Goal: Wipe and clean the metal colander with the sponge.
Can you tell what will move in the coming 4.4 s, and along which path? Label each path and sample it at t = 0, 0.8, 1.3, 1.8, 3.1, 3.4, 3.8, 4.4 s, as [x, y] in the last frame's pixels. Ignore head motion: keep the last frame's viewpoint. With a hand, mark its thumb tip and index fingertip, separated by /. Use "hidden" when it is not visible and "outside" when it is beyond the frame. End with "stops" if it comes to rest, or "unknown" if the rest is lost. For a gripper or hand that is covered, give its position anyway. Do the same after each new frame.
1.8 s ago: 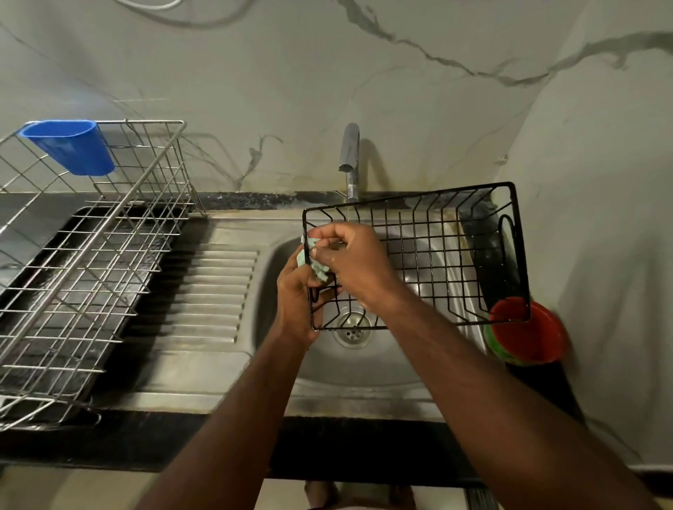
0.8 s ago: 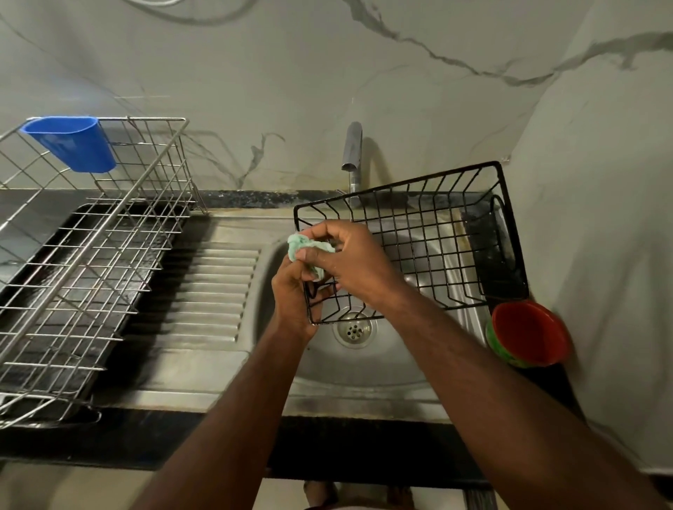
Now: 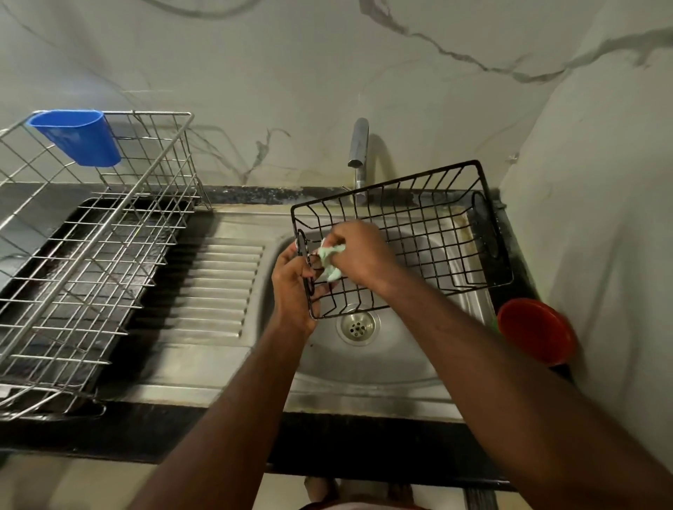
black wire basket: [400, 242] [386, 224] [392, 243] [389, 253] [379, 267] [376, 273] [371, 271] [364, 268]
pale green sponge: [329, 261] [307, 275] [321, 282] [324, 293] [332, 294] [335, 298] [335, 299] [331, 302]
left hand: [316, 275]/[323, 251] [298, 241]/[315, 253] [312, 245]/[304, 238] [306, 251]/[296, 240] [311, 255]/[292, 240] [309, 263]/[290, 247] [306, 260]/[288, 245] [300, 259]/[286, 242]
right hand: [328, 258]/[323, 250] [300, 278]/[300, 266] [319, 293]/[318, 286] [324, 303]/[323, 297] [330, 302]/[320, 287] [332, 304]/[322, 293] [337, 302]/[324, 292] [334, 308]/[321, 291]

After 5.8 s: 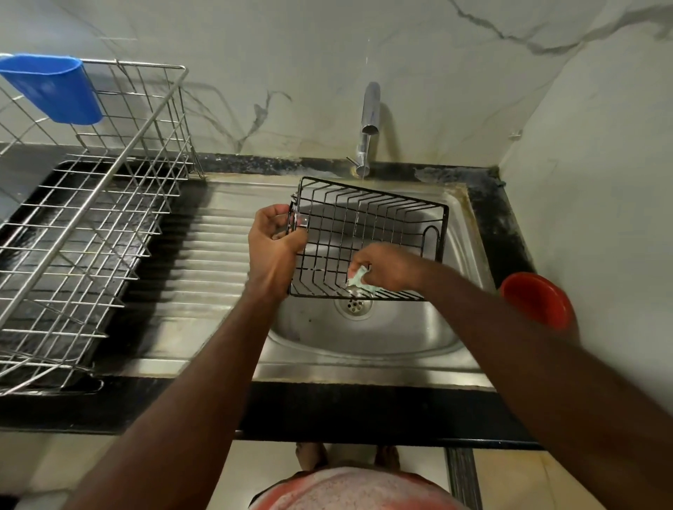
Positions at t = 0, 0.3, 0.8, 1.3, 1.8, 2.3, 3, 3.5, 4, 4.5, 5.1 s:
black wire basket: [366, 240] [361, 247] [361, 246] [364, 246] [361, 243] [356, 233] [355, 231] [348, 231] [352, 240] [361, 266] [330, 265]
pale green sponge: [360, 279] [384, 297] [374, 280] [391, 283] [400, 293] [309, 289] [316, 283] [389, 284] [371, 279] [362, 289] [346, 257]
left hand: [306, 235]/[293, 212] [307, 241]/[294, 216] [306, 240]/[296, 208] [309, 238]/[301, 205] [309, 235]/[299, 202] [303, 232]/[291, 198] [308, 231]/[296, 197] [297, 226]/[287, 194] [307, 224]/[304, 201] [335, 214]/[334, 215] [325, 191]/[243, 192]
right hand: [364, 279]/[349, 274] [379, 296]/[364, 294] [380, 277]/[364, 276] [399, 279]/[383, 280] [407, 292]/[390, 293] [309, 288]/[291, 289] [319, 284]/[310, 278] [390, 286]/[379, 278] [373, 275]/[359, 268] [346, 290]/[352, 292] [322, 257]/[326, 255]

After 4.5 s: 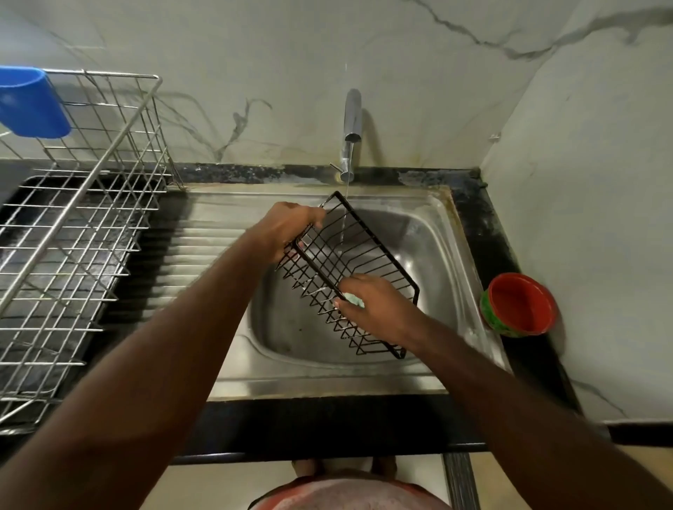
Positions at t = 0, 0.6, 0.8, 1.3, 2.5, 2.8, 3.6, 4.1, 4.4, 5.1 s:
black wire basket: [349, 276] [318, 277] [313, 279] [313, 256] [313, 225] [315, 229] [315, 239] stops
pale green sponge: [351, 300] [334, 268] [317, 273] [335, 305] [322, 297] [341, 295] [338, 312] [343, 291] [353, 307] hidden
left hand: [321, 224]/[319, 226] [309, 203]/[225, 205] [289, 227]/[220, 242] [259, 234]/[248, 224] [256, 206]/[245, 188] [265, 205]/[248, 187] [263, 215]/[253, 197] [268, 219]/[246, 193] [269, 210]/[247, 189] [276, 212]/[253, 185]
right hand: [335, 301]/[341, 303] [310, 270]/[313, 267] [296, 277]/[295, 275] [337, 304]/[322, 288] [323, 300]/[312, 292] [331, 294]/[321, 286] [336, 317]/[323, 312] [346, 290]/[330, 285] [353, 308]/[338, 301] [359, 276]/[353, 276]

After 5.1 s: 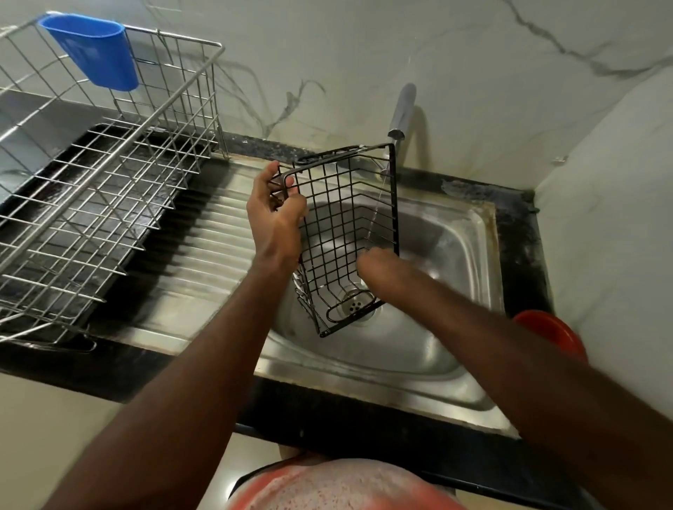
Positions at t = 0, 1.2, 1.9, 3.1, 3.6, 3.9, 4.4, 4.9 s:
black wire basket: [339, 233] [333, 231] [332, 226] [331, 241] [339, 243] [357, 250] [395, 232] [397, 239]
pale green sponge: hidden [330, 315] [338, 307] [340, 322] [410, 285] [410, 278] [412, 313] [391, 332]
left hand: [300, 196]/[285, 165] [289, 199]/[271, 172] [286, 193]/[268, 166] [303, 187]/[293, 162] [322, 181]/[307, 159] [355, 179]/[348, 162] [374, 209]/[339, 168] [333, 245]/[327, 217]
right hand: [374, 278]/[368, 277] [341, 317]/[327, 315] [352, 303]/[334, 294] [341, 332]/[327, 319] [404, 260]/[413, 268] [392, 276]/[393, 288] [412, 277]/[403, 282] [397, 287]/[386, 296]

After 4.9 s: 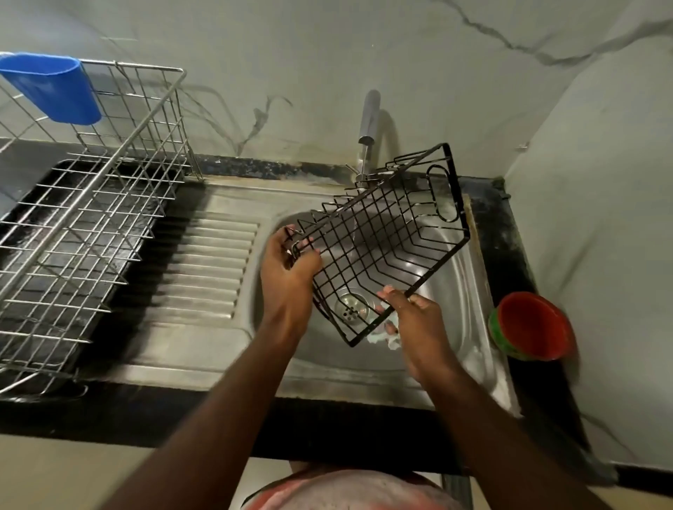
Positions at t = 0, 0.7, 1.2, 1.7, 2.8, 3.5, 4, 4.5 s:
black wire basket: [381, 242] [407, 247] [404, 250] [401, 250] [392, 259] [389, 261] stops
pale green sponge: [387, 333] [343, 274] [341, 320] [330, 315] [357, 297] [360, 288] [382, 307] [379, 288]
left hand: [319, 256]/[310, 229] [321, 234]/[324, 211] [318, 241]/[321, 212] [314, 238]/[317, 210] [328, 240]/[326, 214] [331, 239]/[329, 216] [333, 244]/[332, 222] [334, 236]/[331, 212]
right hand: [386, 288]/[377, 298] [349, 276]/[335, 262] [351, 319]/[335, 314] [336, 321]/[328, 312] [370, 281]/[350, 273] [363, 287]/[351, 277] [380, 303]/[371, 295] [376, 288]/[378, 289]

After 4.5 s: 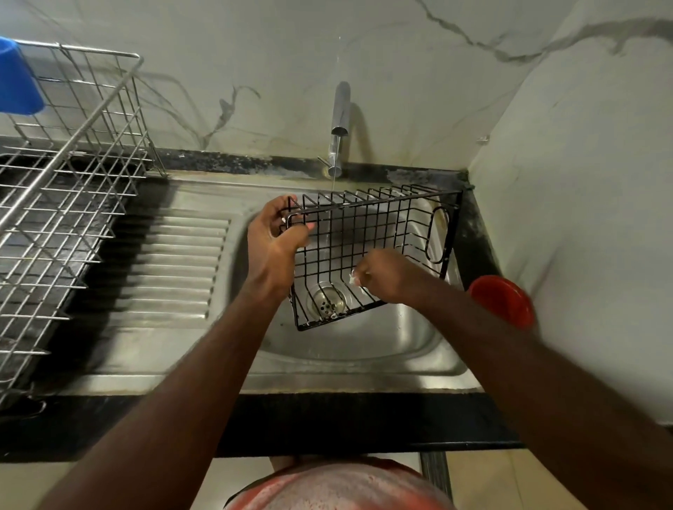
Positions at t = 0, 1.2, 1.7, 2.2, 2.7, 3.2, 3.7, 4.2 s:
black wire basket: [368, 252] [369, 256] [371, 255] [365, 251] [363, 257] [364, 256] [353, 252] [355, 242]
pale green sponge: [356, 279] [362, 277] [363, 282] [387, 273] [390, 271] [392, 269] [405, 265] [330, 298]
left hand: [313, 226]/[308, 203] [315, 233]/[312, 209] [317, 233]/[315, 206] [311, 227]/[309, 202] [310, 231]/[307, 207] [310, 231]/[305, 205] [297, 227]/[294, 206] [300, 223]/[294, 201]
right hand: [354, 278]/[356, 279] [373, 279]/[357, 274] [378, 284]/[358, 283] [397, 283]/[383, 276] [408, 283]/[387, 274] [409, 282]/[395, 273] [419, 268]/[407, 263] [329, 305]/[320, 305]

